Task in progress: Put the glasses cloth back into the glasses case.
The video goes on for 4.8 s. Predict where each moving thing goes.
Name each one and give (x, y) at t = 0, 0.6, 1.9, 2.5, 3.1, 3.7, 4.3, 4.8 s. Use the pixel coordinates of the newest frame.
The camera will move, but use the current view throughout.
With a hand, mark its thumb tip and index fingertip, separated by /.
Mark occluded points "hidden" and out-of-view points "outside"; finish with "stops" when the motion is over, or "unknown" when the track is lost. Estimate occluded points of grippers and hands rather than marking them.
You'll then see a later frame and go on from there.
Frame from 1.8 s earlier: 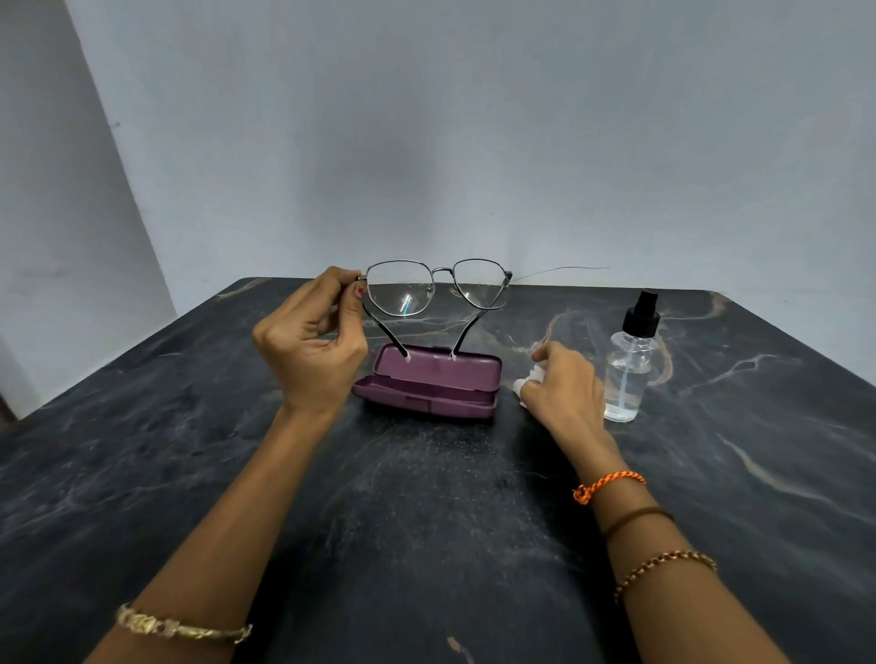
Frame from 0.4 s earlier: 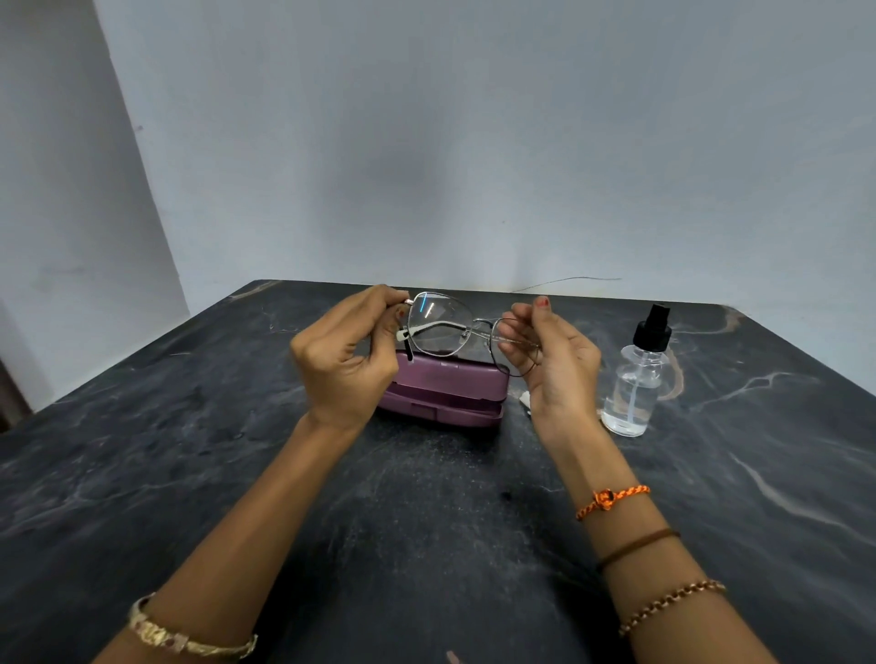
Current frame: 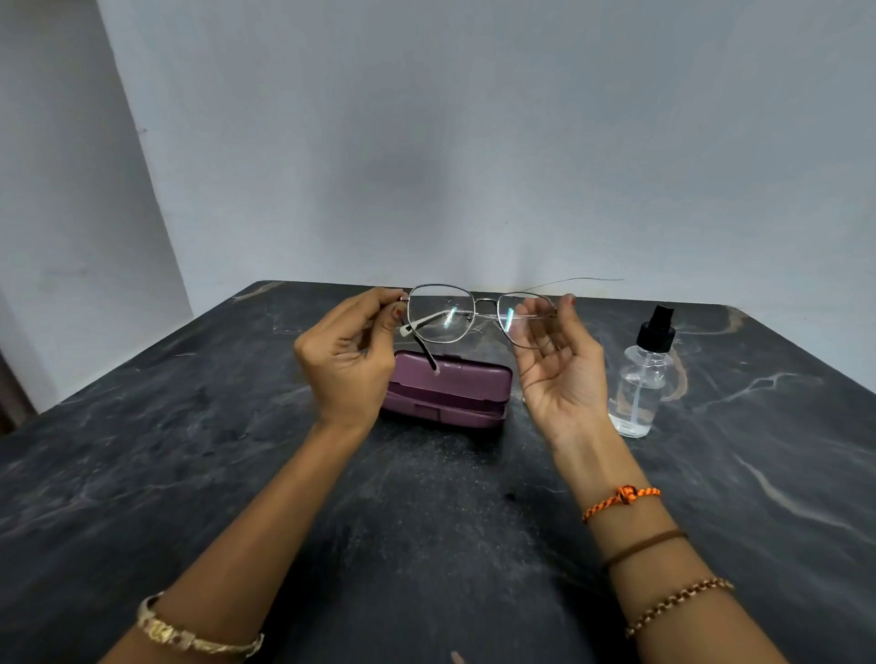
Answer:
metal-framed eyeglasses: (485, 311) (456, 307) (436, 369) (351, 382) (326, 433) (355, 442) stops
white glasses cloth: (561, 417) (561, 417) (561, 417) (561, 417) (561, 417) (561, 417) (550, 409) (542, 404)
left hand: (395, 296)/(379, 270) (380, 296)/(379, 288) (382, 359)/(387, 351) (312, 373)/(321, 369) (296, 393)/(299, 388) (387, 367)/(381, 378) (413, 381)/(400, 388) (402, 365)/(390, 393)
right hand: (553, 294)/(538, 301) (526, 302)/(517, 303) (493, 360)/(490, 367) (430, 373)/(429, 374) (390, 421)/(394, 408) (499, 388)/(509, 372) (543, 372)/(538, 377) (551, 413)/(551, 387)

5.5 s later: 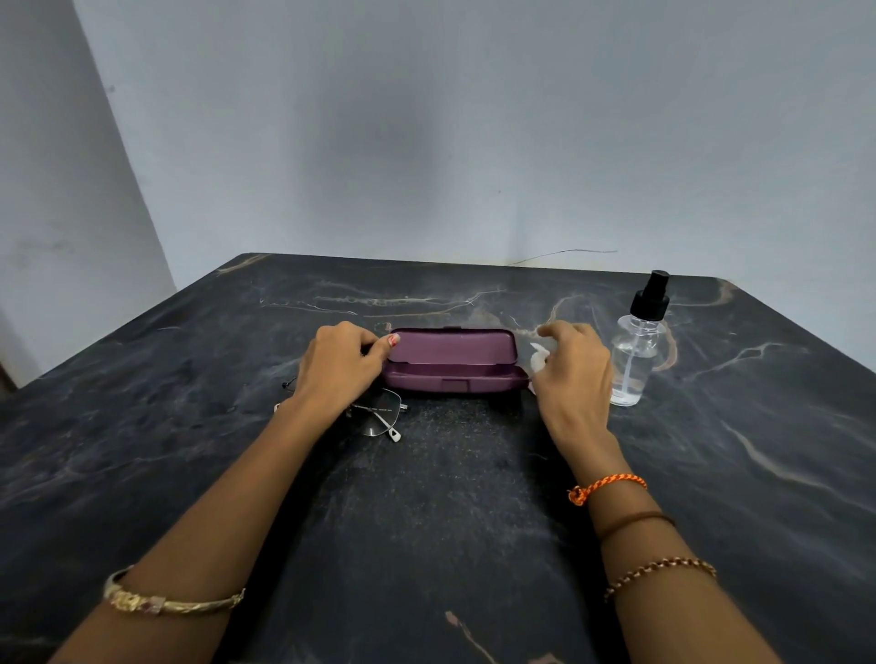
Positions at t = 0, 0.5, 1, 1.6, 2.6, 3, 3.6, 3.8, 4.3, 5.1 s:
white glasses cloth: (539, 360) (518, 320) (422, 340) (449, 318) (454, 373) (450, 382) stops
left hand: (393, 327)/(383, 351) (440, 307)/(442, 299) (424, 296)/(433, 305) (388, 303)/(388, 304) (400, 361)/(406, 363) (386, 367)/(398, 369) (427, 364)/(426, 354) (430, 364)/(426, 366) (431, 361)/(406, 364) (430, 370)/(410, 350)
right hand: (555, 355)/(546, 320) (534, 299)/(558, 280) (448, 341)/(453, 312) (490, 318)/(495, 305) (502, 360)/(512, 343) (499, 376)/(507, 356) (487, 370)/(489, 364) (479, 363)/(486, 363) (492, 349)/(501, 364) (498, 384)/(516, 361)

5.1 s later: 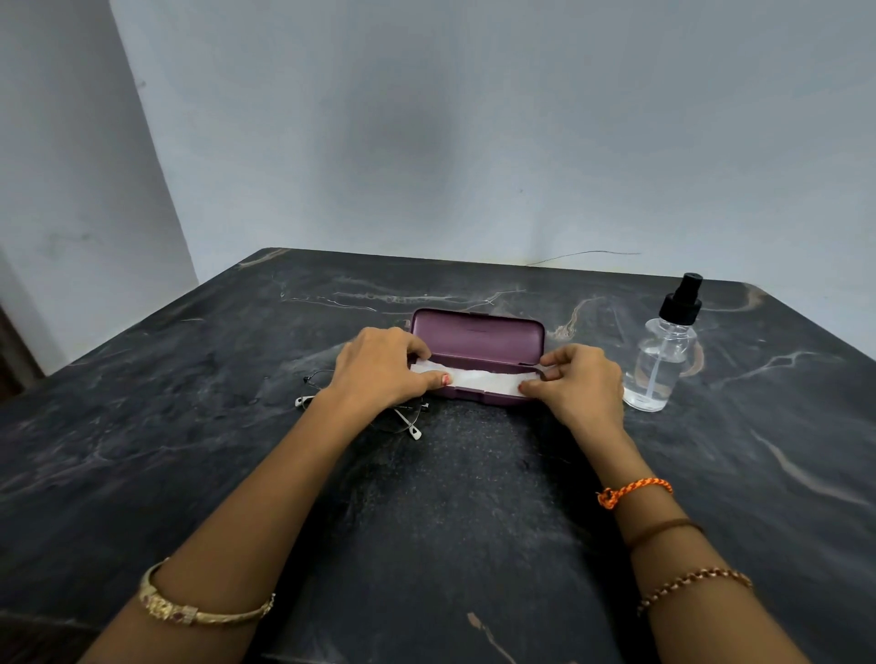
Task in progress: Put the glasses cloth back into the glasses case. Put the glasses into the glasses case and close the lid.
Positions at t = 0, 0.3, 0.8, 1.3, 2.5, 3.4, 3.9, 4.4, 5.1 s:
metal-framed eyeglasses: (364, 408) (364, 408) (364, 408) (364, 408) (456, 325) (472, 359) (477, 368) stops
left hand: (451, 369)/(430, 348) (450, 368)/(428, 363) (443, 357)/(424, 361) (357, 331)/(344, 344) (390, 331)/(395, 309) (405, 354)/(413, 338) (408, 371)/(420, 354) (415, 368)/(426, 348) (423, 381)/(425, 347)
right hand: (519, 385)/(537, 363) (508, 384)/(539, 365) (528, 351)/(543, 352) (453, 373)/(454, 365) (521, 324)/(512, 334) (527, 355)/(530, 352) (537, 369)/(531, 363) (541, 370)/(534, 365) (544, 373)/(529, 368)

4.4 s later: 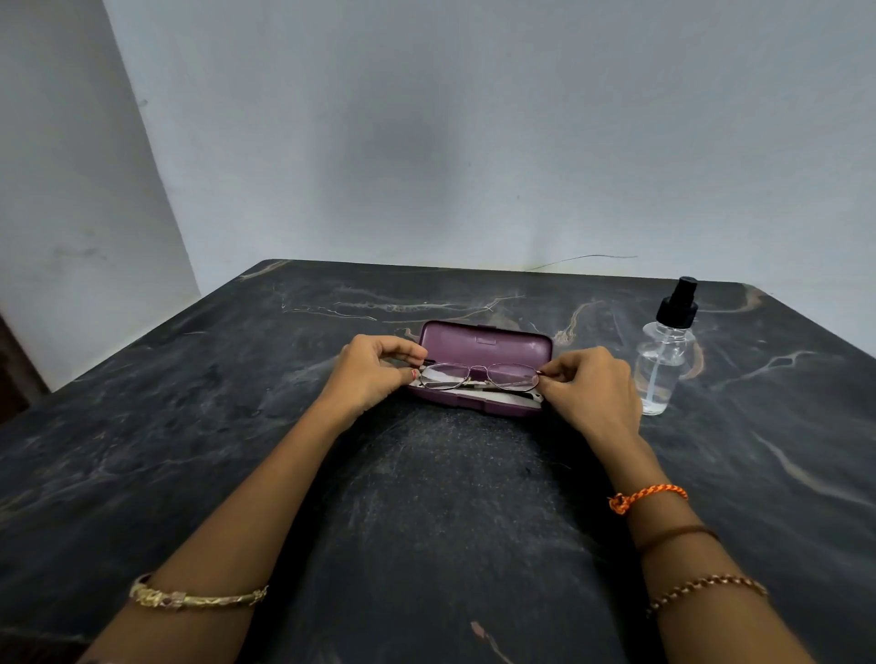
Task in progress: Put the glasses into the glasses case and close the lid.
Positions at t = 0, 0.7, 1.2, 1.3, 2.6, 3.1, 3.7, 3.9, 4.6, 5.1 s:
left hand: (415, 376)/(426, 356) (424, 390)/(425, 356) (427, 390)/(428, 357) (427, 389)/(428, 357) (433, 387)/(447, 326) (436, 387)/(455, 343) (436, 386)/(456, 346) (439, 396)/(457, 350) (451, 392)/(459, 339) (450, 395)/(455, 343)
right hand: (541, 376)/(534, 371) (544, 378)/(529, 374) (526, 345)/(553, 332) (506, 361)/(551, 318) (486, 403)/(501, 342) (486, 395)/(487, 351) (489, 392)/(484, 352) (488, 398)/(482, 352) (489, 387)/(484, 350) (490, 390)/(482, 353)

